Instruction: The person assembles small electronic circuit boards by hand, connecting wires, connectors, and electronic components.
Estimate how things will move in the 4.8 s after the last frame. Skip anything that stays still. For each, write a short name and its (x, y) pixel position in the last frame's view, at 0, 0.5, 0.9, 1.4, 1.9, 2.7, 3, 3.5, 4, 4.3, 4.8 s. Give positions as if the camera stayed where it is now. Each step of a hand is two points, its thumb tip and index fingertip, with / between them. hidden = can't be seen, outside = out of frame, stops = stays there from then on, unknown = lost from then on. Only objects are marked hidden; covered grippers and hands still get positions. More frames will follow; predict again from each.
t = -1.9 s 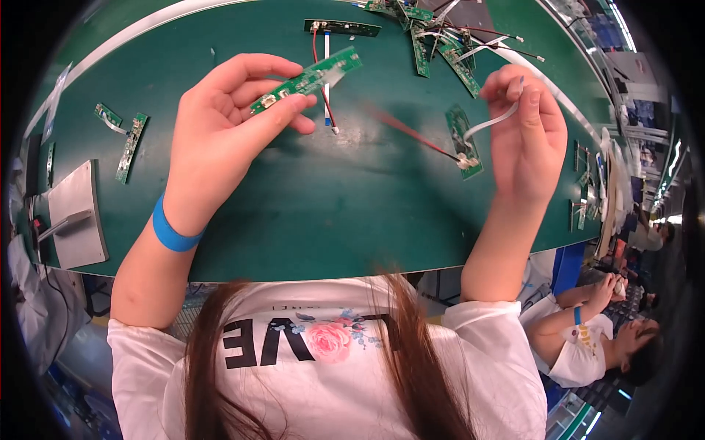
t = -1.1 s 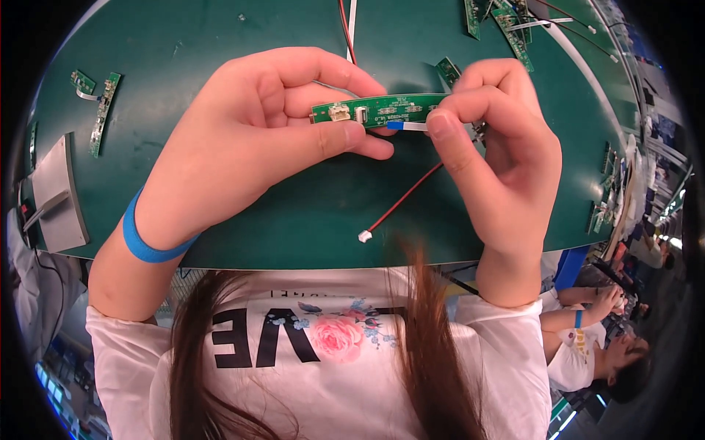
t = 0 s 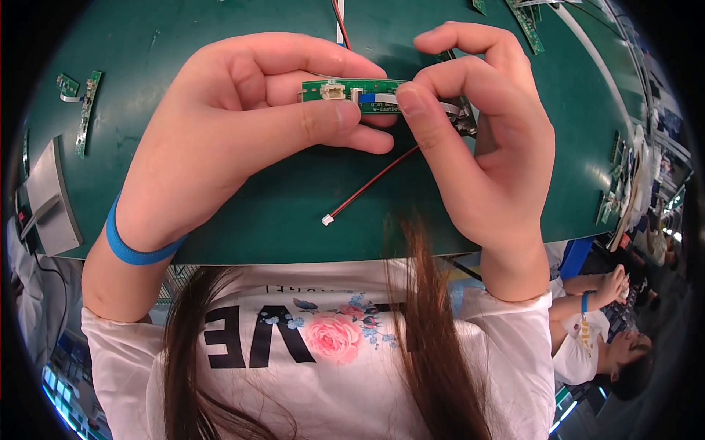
narrow green circuit board with white socket: (366, 94) (364, 97) (368, 94) hidden hidden (369, 94) (368, 99) (370, 101) (367, 101) (365, 99) (393, 102)
green circuit board with ribbon cable and red wire: (463, 113) (464, 116) (469, 119) (469, 122) (469, 123) (475, 125) (474, 127) (467, 126) (465, 130) (461, 130) (469, 127)
right hand: (408, 96)/(413, 100) (405, 100)/(411, 100) (409, 103)/(418, 105) (404, 106)/(412, 103) (408, 103)/(412, 103) (405, 108)/(414, 96) (405, 114)/(413, 103) (401, 119)/(409, 113) (399, 117)/(408, 110) (395, 120)/(405, 109) (404, 103)/(414, 77)

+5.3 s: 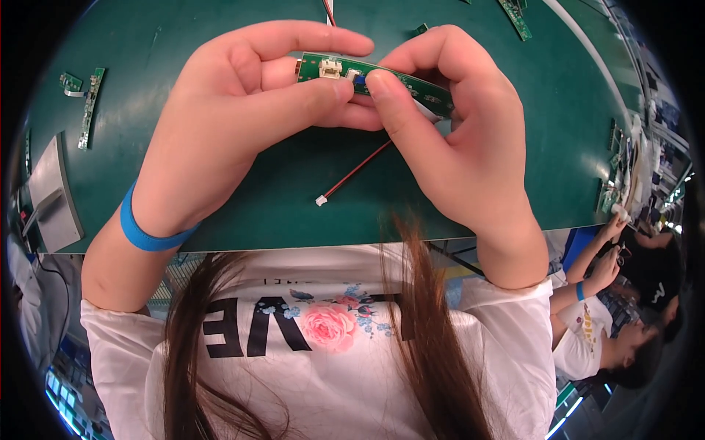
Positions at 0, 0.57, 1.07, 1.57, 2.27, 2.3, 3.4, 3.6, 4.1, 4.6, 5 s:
narrow green circuit board with white socket: (368, 79) (360, 75) (362, 66) (366, 72) (366, 132) (363, 136) (359, 60) (355, 60) (360, 70) (375, 48) (368, 68)
green circuit board with ribbon cable and red wire: (441, 93) (426, 84) (422, 75) (405, 143) (384, 90) (381, 90) (410, 68) (445, 226) (423, 189) (419, 79) (462, 96)
left hand: (337, 82)/(368, 64) (336, 74)/(351, 70) (348, 92)/(378, 31) (339, 94)/(367, 35) (313, 136)/(336, 114) (312, 141)/(331, 121) (328, 109)/(351, 75) (337, 127)/(359, 85) (343, 99)/(346, 96) (341, 77)/(373, 53) (343, 85)/(368, 54)
right hand: (380, 81)/(389, 73) (368, 77)/(380, 70) (383, 69)/(379, 64) (378, 92)/(373, 60) (378, 121)/(386, 139) (374, 126)/(382, 142) (409, 87)/(419, 40) (396, 103)/(396, 58) (380, 114)/(380, 104) (440, 82)/(440, 73) (410, 92)/(412, 83)

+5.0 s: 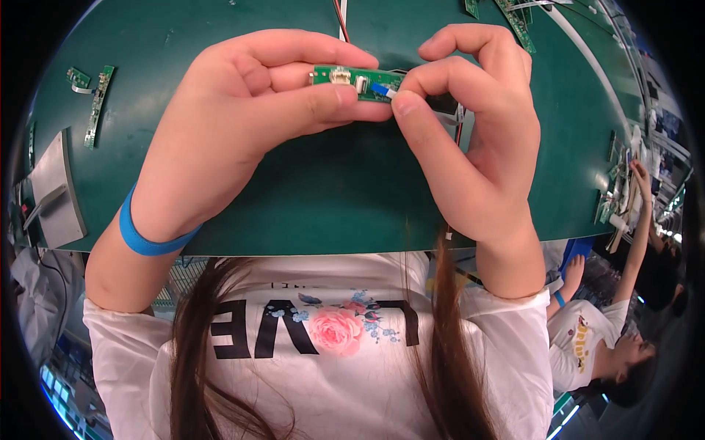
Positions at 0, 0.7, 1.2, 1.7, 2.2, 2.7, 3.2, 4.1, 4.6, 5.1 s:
narrow green circuit board with white socket: (366, 84) (339, 79) (352, 88) (331, 79) (329, 82) (369, 87) (370, 94) (363, 90) (376, 101) (336, 160)
green circuit board with ribbon cable and red wire: (454, 112) (430, 112) (435, 121) (409, 107) (407, 96) (443, 108) (441, 116) (452, 204) (383, 141) (358, 181)
left hand: (342, 100)/(367, 69) (313, 82)/(337, 67) (337, 101)/(355, 79) (310, 92)/(341, 68) (287, 91)/(323, 67) (327, 96)/(359, 67) (335, 101)/(365, 72) (350, 95)/(365, 83) (338, 102)/(360, 46) (295, 163)/(312, 150)
right hand: (404, 108)/(406, 99) (374, 103)/(375, 94) (385, 110)/(391, 103) (355, 105)/(365, 101) (346, 94)/(358, 86) (378, 105)/(388, 89) (386, 114)/(391, 90) (374, 112)/(383, 92) (386, 104)/(393, 100) (342, 150)/(353, 150)

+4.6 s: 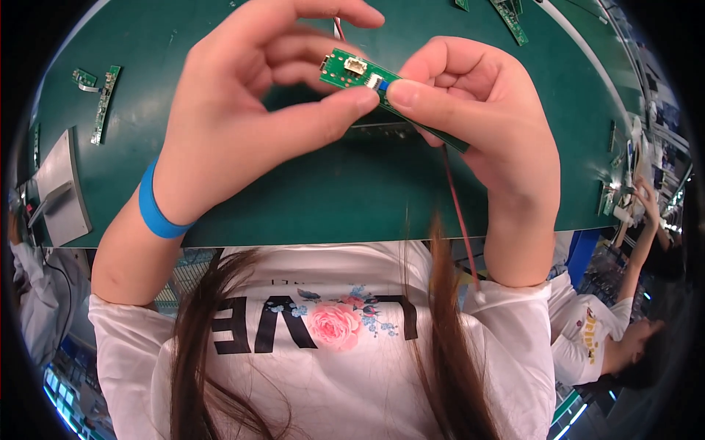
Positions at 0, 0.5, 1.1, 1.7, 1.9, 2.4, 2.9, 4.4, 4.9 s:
narrow green circuit board with white socket: (383, 88) (345, 147) (365, 153) (368, 68) (360, 74) (352, 88) (368, 58) hidden (347, 67)
green circuit board with ribbon cable and red wire: (391, 125) (374, 162) (386, 168) (434, 113) (443, 113) (435, 115) (451, 102) (457, 94) (441, 90)
left hand: (347, 90)/(365, 39) (305, 152)/(322, 137) (326, 162)/(339, 151) (332, 103)/(348, 87) (325, 113)/(341, 96) (327, 118)/(337, 105) (329, 91)/(342, 43) unknown
right hand: (393, 90)/(399, 88) (352, 135)/(362, 136) (373, 131)/(374, 135) (371, 104)/(371, 92) (372, 104)/(378, 94) (372, 111)/(375, 102) (391, 83)/(393, 73) (391, 70)/(394, 63) (367, 71)/(370, 67)

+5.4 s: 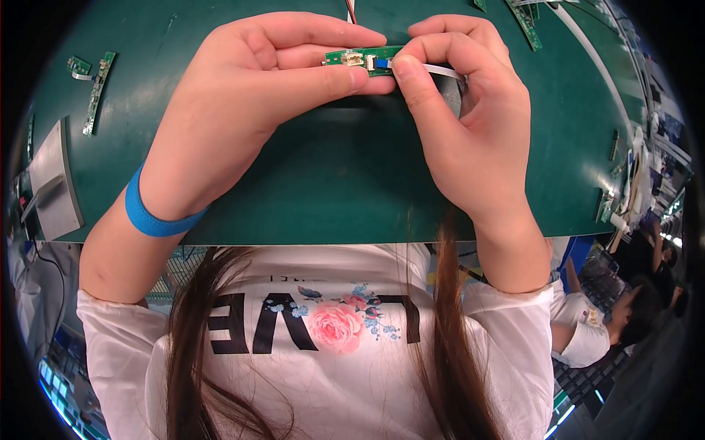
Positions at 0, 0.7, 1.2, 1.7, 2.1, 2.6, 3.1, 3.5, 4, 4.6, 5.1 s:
narrow green circuit board with white socket: (364, 54) (351, 63) (352, 35) (328, 15) (256, 3) (206, 56) (179, 103) (344, 37) (345, 33) (362, 60) (339, 43)
green circuit board with ribbon cable and red wire: (458, 88) (434, 71) (413, 51) (384, 29) outside outside stops
green circuit board with ribbon cable and red wire: (351, 10) (351, 10) (351, 10) (351, 10) (351, 10) (351, 10) outside (345, 99) (349, 96) (380, 76) (412, 59)
right hand: (395, 66)/(396, 58) (385, 62)/(396, 54) (380, 38)/(389, 36) (358, 22)/(376, 21) outside outside outside (346, 64)/(337, 55) (381, 43)/(374, 41) (434, 5)/(433, 17) (436, 5)/(435, 16)

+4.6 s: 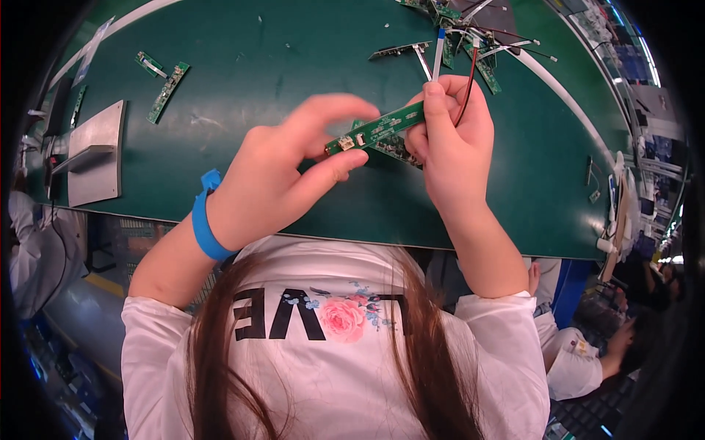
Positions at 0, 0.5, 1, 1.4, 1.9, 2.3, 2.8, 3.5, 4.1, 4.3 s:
narrow green circuit board with white socket: (377, 130) (360, 114) (381, 81) (380, 97) (380, 100) (376, 101) (372, 102) (369, 102) stops
green circuit board with ribbon cable and red wire: (391, 146) (412, 134) (403, 124) (423, 89) (430, 93) (426, 93) (424, 94) (423, 93) (417, 91) (417, 90)
left hand: (343, 152)/(350, 111) (333, 157)/(347, 133) (356, 79)/(360, 78) (356, 96)/(369, 91) (365, 98)/(376, 98) unknown
right hand: (431, 84)/(430, 93) (432, 82)/(432, 90) (401, 94)/(400, 93) (403, 107)/(405, 101) (403, 104)/(407, 98) (398, 104)/(403, 97) (396, 105)/(400, 100) (393, 105)/(396, 101) stops

